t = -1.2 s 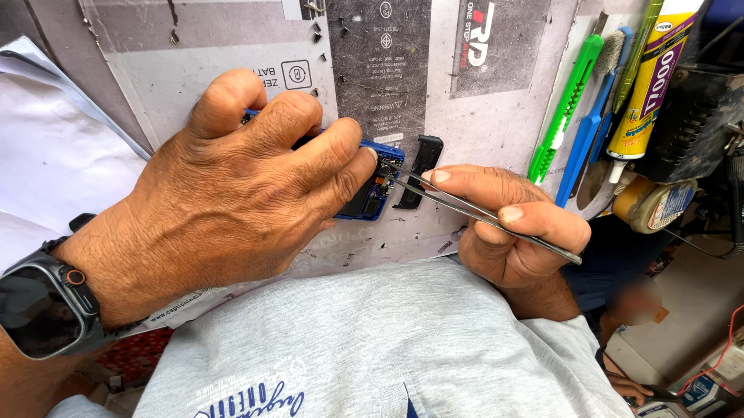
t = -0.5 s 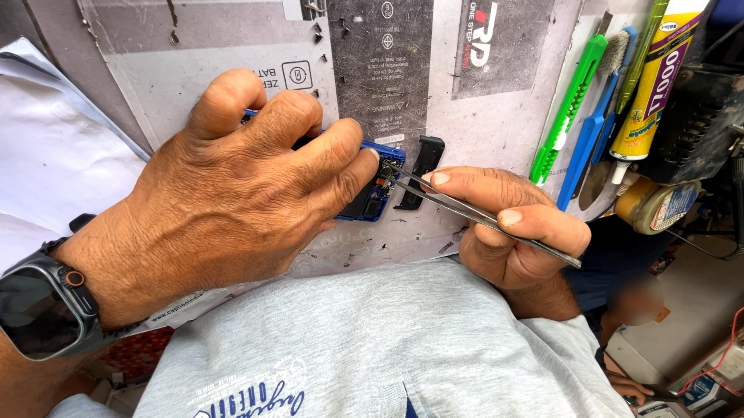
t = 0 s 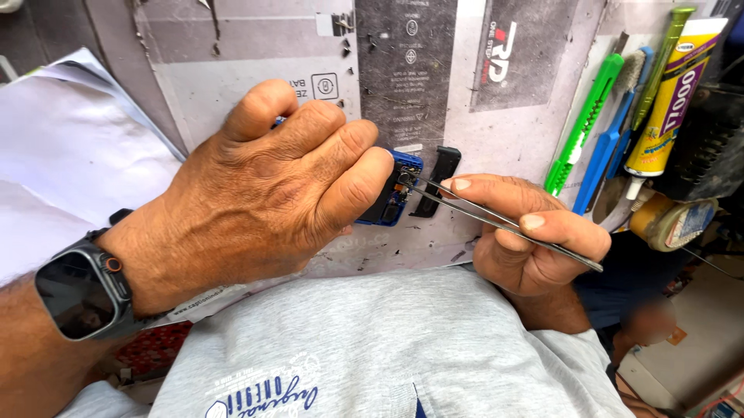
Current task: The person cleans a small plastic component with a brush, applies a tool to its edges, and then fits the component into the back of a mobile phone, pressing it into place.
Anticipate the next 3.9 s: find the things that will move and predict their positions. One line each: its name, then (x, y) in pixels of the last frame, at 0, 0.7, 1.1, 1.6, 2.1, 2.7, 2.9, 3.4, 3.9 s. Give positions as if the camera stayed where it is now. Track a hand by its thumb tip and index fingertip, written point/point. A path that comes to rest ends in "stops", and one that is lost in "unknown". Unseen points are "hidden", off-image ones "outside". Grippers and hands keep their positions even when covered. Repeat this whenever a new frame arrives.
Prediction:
metal tweezers: (503, 224) (513, 224) (521, 228) (530, 227) (494, 248) (485, 235) (485, 233) (484, 231) (468, 247)
left hand: (357, 172)/(371, 163) (356, 233)/(400, 152) (331, 252)/(387, 128) (331, 255)/(386, 129) (345, 230)/(386, 137) (345, 228)/(377, 142) (341, 232)/(376, 142) (339, 232)/(376, 140) (340, 228)/(367, 150)
right hand: (505, 241)/(534, 214) (515, 238)/(538, 210) (524, 244)/(546, 216) (536, 244)/(558, 212) (489, 263)/(540, 243) (479, 246)/(523, 231) (480, 246)/(523, 231) (478, 242)/(519, 228) (433, 237)/(460, 225)

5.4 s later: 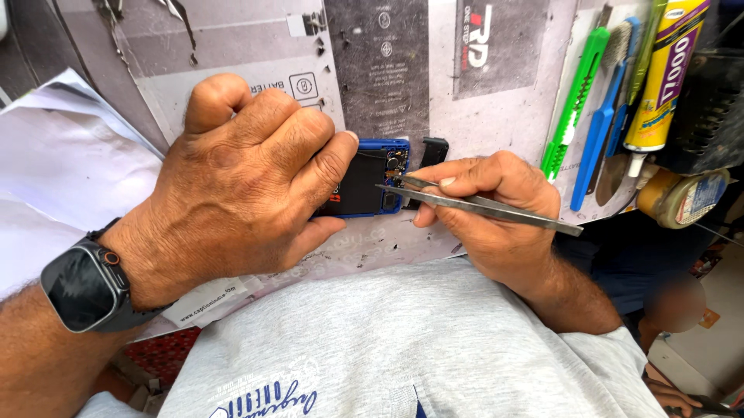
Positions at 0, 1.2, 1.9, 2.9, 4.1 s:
metal tweezers: (481, 207) (441, 227) (445, 227) (472, 228) (479, 212)
left hand: (336, 228)/(351, 142) (345, 219)/(349, 173) (342, 230)/(365, 155) (340, 229)/(364, 148) (330, 224)/(356, 150)
right hand: (438, 199)/(450, 190) (402, 195)/(422, 194) (405, 192)/(429, 195) (429, 211)/(452, 199) (437, 214)/(451, 204)

